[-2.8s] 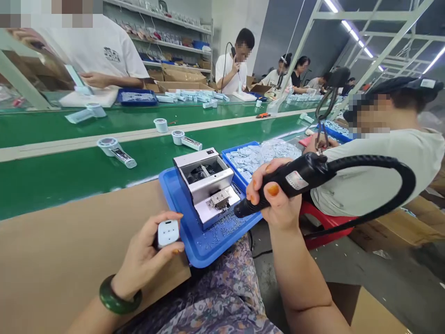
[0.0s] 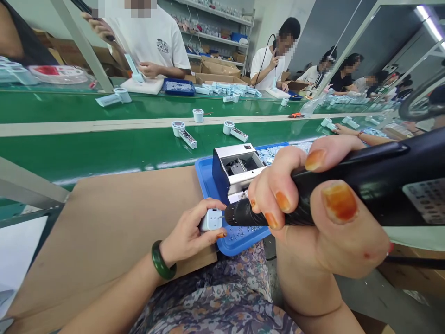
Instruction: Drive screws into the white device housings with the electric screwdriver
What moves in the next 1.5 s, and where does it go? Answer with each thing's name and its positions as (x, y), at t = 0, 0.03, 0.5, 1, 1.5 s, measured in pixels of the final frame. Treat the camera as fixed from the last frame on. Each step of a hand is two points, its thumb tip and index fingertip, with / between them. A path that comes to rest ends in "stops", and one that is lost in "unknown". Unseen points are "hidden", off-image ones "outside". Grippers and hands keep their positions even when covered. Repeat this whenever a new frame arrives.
black electric screwdriver: hidden hidden hidden (334, 154) (342, 177)
left hand: (224, 230)/(223, 210) (225, 229)/(223, 210) (224, 229)/(222, 210) (224, 229)/(223, 210) (213, 218)/(213, 206)

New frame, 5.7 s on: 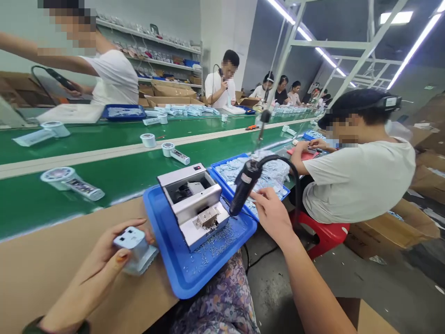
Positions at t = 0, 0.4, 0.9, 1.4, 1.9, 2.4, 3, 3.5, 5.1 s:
black electric screwdriver: (244, 187) (244, 187) (244, 187) (239, 182) (255, 190) (251, 193) (239, 184) (252, 190) (226, 214)
white device housing: hidden (145, 258) (147, 251) (147, 252) (150, 250) (157, 257) (158, 259) (157, 261) (165, 258)
small white end cap: hidden (149, 248) (153, 243) (148, 250) (152, 248) (159, 254) (160, 257) (161, 258) (169, 256)
right hand: (255, 200)/(247, 195) (172, 244)/(156, 246) (166, 257)/(143, 250) (230, 183)/(232, 171) (226, 190)/(236, 186) (222, 190)/(235, 189) (210, 183)/(221, 184) (225, 185)/(236, 185) (171, 212)/(206, 205)

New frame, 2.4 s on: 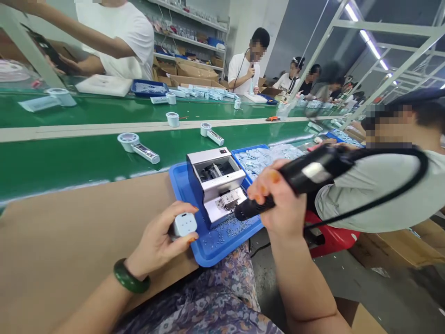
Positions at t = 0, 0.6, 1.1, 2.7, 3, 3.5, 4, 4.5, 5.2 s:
black electric screwdriver: (296, 178) (279, 169) (296, 176) (309, 187) hidden (281, 144) (302, 179) (310, 182) hidden
white device housing: (184, 225) (186, 227) (185, 229) (193, 227) (194, 229) (188, 221) (182, 217) (189, 223) (192, 229)
small white end cap: (186, 224) (187, 226) (188, 227) (196, 226) (197, 228) (191, 219) (184, 215) (191, 221) (195, 228)
left hand: (196, 228)/(195, 213) (199, 232)/(197, 215) (201, 233)/(199, 217) (207, 237)/(207, 215) (207, 238)/(207, 217) (203, 229)/(201, 213) (193, 222)/(191, 208) (204, 227)/(201, 213) (208, 241)/(208, 218)
right hand: (265, 171)/(273, 174) (248, 164)/(255, 167) (268, 167)/(274, 170) (247, 178)/(268, 180) (218, 169)/(246, 176) (222, 154)/(247, 164) (263, 174)/(270, 175) (275, 175)/(282, 180) (241, 184)/(261, 189)

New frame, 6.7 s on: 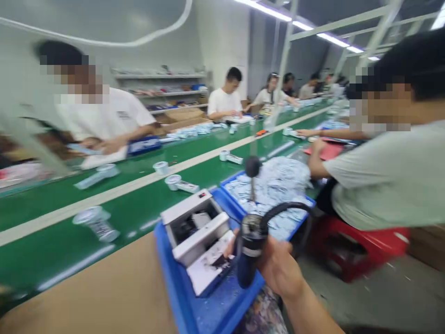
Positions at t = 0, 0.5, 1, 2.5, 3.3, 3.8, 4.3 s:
black electric screwdriver: (250, 249) (249, 206) stops
white device housing: hidden hidden (124, 303) hidden outside outside outside
small white end cap: hidden hidden (272, 229) (136, 321) outside outside (137, 325)
right hand: (276, 242)/(237, 230) (248, 206)/(250, 200) (263, 224)/(261, 225) (172, 301)/(137, 318) outside outside (171, 320)/(164, 297)

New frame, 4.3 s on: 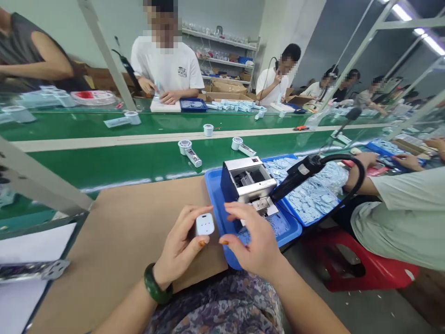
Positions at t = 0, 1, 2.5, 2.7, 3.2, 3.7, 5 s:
black electric screwdriver: (296, 177) (346, 194) (363, 201) (358, 197) (311, 186) (369, 202) (340, 195)
white device housing: (204, 225) (199, 225) (229, 247) (227, 238) (213, 227) (215, 233) (217, 231)
small white end cap: (204, 224) (196, 219) (240, 253) (233, 240) (215, 225) (217, 232) (220, 230)
left hand: (201, 235)/(208, 209) (205, 224)/(202, 210) (252, 259)/(248, 244) (244, 248)/(241, 232) (224, 235)/(222, 220) (231, 239)/(226, 224) (232, 237)/(228, 221)
right hand: (230, 228)/(229, 212) (322, 186)/(319, 185) (357, 181)/(341, 188) (334, 182)/(332, 185) (283, 180)/(288, 184) (334, 185)/(329, 190) (265, 193)/(282, 196)

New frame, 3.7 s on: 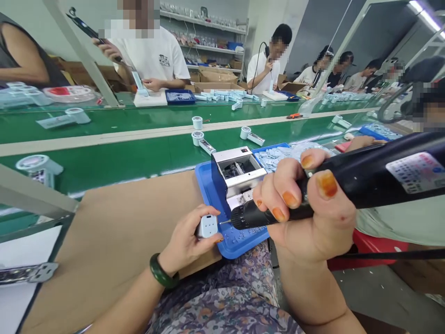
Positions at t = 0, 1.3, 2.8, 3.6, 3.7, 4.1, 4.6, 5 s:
black electric screwdriver: (351, 183) (323, 176) (298, 169) (324, 171) (303, 165) (283, 167) (288, 167) (354, 180)
white device housing: (207, 226) (210, 224) (200, 219) (202, 218) (203, 219) (203, 219) (204, 220) (214, 227)
small white end cap: (209, 225) (212, 223) (201, 218) (203, 216) (204, 217) (204, 217) (204, 218) (218, 226)
left hand: (223, 231)/(219, 216) (225, 229)/(221, 213) (208, 224)/(209, 207) (208, 221)/(208, 207) (210, 224)/(209, 208) (208, 224)/(208, 208) (207, 225)/(209, 209) (226, 236)/(224, 216)
right hand: (312, 166)/(312, 174) (231, 180)/(259, 183) (268, 168)/(277, 170) (289, 162)/(299, 164) (275, 158)/(282, 161) (258, 164)/(268, 166) (260, 165)/(271, 167) (300, 163)/(309, 173)

